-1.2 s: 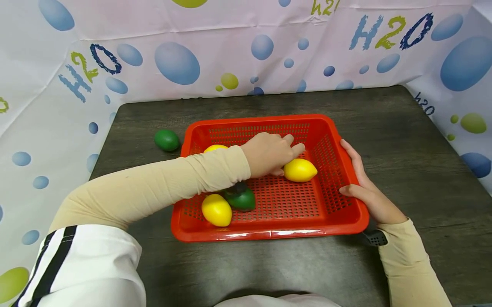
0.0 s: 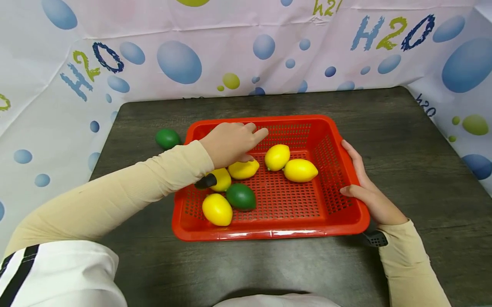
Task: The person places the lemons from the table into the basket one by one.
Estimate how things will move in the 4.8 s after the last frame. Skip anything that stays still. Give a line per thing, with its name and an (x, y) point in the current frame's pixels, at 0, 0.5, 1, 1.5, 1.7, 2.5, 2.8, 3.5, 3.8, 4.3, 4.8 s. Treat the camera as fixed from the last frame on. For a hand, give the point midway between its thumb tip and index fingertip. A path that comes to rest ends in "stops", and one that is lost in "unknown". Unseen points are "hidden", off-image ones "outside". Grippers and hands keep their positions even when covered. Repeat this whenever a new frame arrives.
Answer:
left hand: (256, 149) (244, 146) (230, 138) (213, 133) (202, 129) (170, 134) (167, 138) (172, 148) (166, 141) (162, 148) (162, 142)

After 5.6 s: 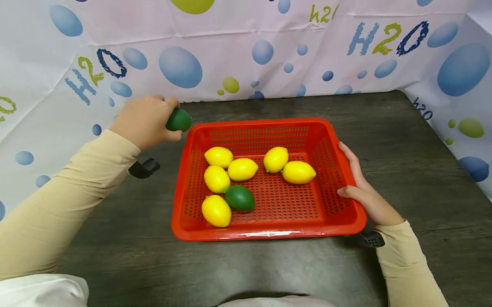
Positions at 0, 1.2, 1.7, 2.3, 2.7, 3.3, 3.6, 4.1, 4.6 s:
dark green lemon: (178, 120) (217, 127) (234, 139) (249, 148) (256, 157) (265, 165) (270, 171) (280, 180) (288, 187)
left hand: (176, 122) (216, 130) (233, 141) (247, 150) (256, 158) (267, 167) (271, 172) (281, 179) (289, 186)

